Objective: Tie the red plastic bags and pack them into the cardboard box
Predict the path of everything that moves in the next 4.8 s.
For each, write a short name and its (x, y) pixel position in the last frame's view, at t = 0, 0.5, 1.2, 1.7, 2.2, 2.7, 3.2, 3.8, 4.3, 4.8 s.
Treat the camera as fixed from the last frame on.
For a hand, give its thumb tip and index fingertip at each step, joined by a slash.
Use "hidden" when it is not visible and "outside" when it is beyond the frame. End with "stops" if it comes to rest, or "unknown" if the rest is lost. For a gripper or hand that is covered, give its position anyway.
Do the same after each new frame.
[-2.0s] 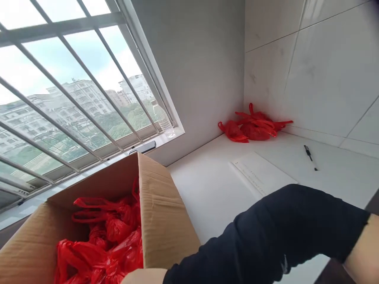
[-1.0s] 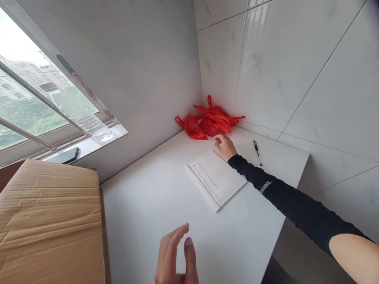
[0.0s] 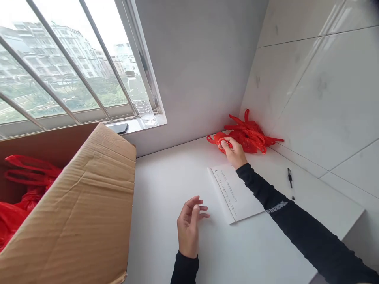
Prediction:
knotted red plastic bag: (221, 142) (189, 220) (198, 223) (196, 222) (202, 217) (198, 221) (197, 218) (197, 217) (197, 210) (194, 207)
left hand: (198, 205)/(200, 198) (178, 213)/(172, 195) (191, 214)/(188, 207) (191, 211)/(190, 204) (200, 215)/(196, 202) (194, 213)/(192, 206) (190, 211)/(190, 204) (190, 212)/(188, 200) (195, 212)/(183, 196) (195, 212)/(186, 198)
right hand: (224, 142)/(220, 143) (218, 180)/(205, 188) (204, 197)/(198, 189) (205, 195)/(199, 195) (205, 199)/(204, 200) (200, 207)/(198, 200) (209, 190)/(199, 195) (201, 212)/(195, 201) (204, 201)/(197, 193) (208, 192)/(198, 192)

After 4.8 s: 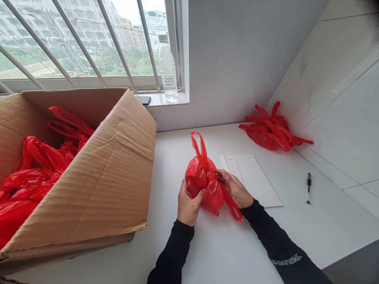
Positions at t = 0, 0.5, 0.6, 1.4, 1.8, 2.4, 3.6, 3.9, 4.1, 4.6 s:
knotted red plastic bag: (204, 185) (198, 183) (198, 183) (199, 178) stops
left hand: (207, 188)/(198, 174) (196, 181)/(191, 177) (196, 182)/(190, 176) (201, 186)/(190, 172) (202, 185)/(193, 170) (202, 186)/(189, 170) (207, 189)/(189, 169) (200, 184)/(188, 171) (204, 186)/(192, 171) (200, 184)/(189, 170)
right hand: (222, 173)/(210, 172) (210, 189)/(204, 174) (211, 188)/(204, 173) (211, 189)/(209, 168) (212, 186)/(210, 169) (214, 183)/(210, 172) (212, 186)/(210, 172) (210, 191)/(207, 171) (212, 185)/(210, 172) (211, 187)/(210, 170)

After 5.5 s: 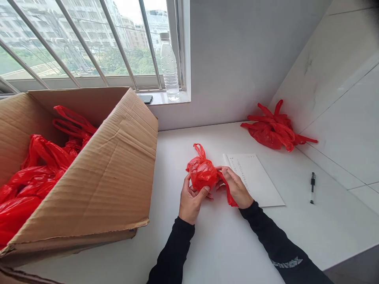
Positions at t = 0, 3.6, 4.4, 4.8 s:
knotted red plastic bag: (265, 136) (265, 136) (265, 136) (255, 122)
left hand: (210, 187)/(197, 172) (202, 194)/(205, 187) (200, 182)/(201, 173) (201, 181)/(200, 172)

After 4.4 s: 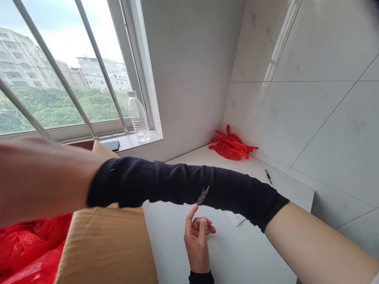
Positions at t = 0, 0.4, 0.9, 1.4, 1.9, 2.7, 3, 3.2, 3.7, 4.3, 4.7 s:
knotted red plastic bag: (225, 151) (226, 147) (225, 152) (207, 222) (218, 225) (216, 227) (213, 227) (215, 226) (213, 220) (210, 217) (209, 220)
left hand: (204, 216)/(200, 208) (205, 215)/(199, 206) (205, 215)/(201, 206) (194, 218)/(189, 209) (208, 219)/(205, 213) (201, 220)/(200, 212) (198, 220)/(197, 213) (201, 219)/(199, 214) (207, 220)/(202, 215) (208, 221)/(200, 214) (207, 220)/(203, 218)

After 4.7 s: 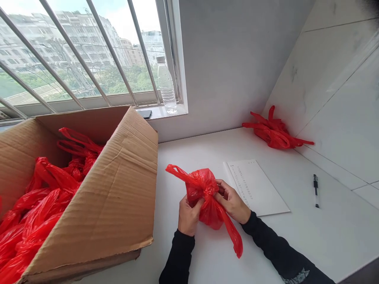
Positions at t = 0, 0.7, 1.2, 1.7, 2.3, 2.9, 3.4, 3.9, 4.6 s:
knotted red plastic bag: (205, 198) (203, 198) (204, 194) (203, 197) (211, 192) stops
left hand: (206, 197)/(204, 194) (198, 193)/(198, 191) (206, 198)/(201, 189) (205, 197)/(200, 190) (206, 200)/(205, 188) (210, 201)/(202, 183) (205, 196)/(201, 185) (206, 197)/(203, 187) (209, 204)/(207, 185)
right hand: (213, 192)/(208, 183) (212, 194)/(207, 187) (213, 194)/(208, 187) (212, 194)/(206, 193) (220, 185)/(218, 188) (222, 182)/(218, 183) (221, 184)/(216, 183) stops

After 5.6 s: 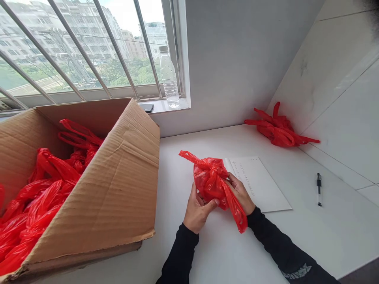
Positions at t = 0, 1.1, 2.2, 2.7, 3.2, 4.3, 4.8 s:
knotted red plastic bag: (212, 182) (205, 181) (216, 197) (152, 189) outside hidden hidden
left hand: (219, 200)/(208, 177) (204, 191)/(192, 173) (211, 204)/(204, 183) (192, 200)/(198, 185) (182, 199)/(192, 187) (180, 197)/(196, 192) (174, 197)/(187, 195)
right hand: (222, 179)/(217, 177) (221, 183)/(219, 175) (225, 186)/(225, 178) unknown

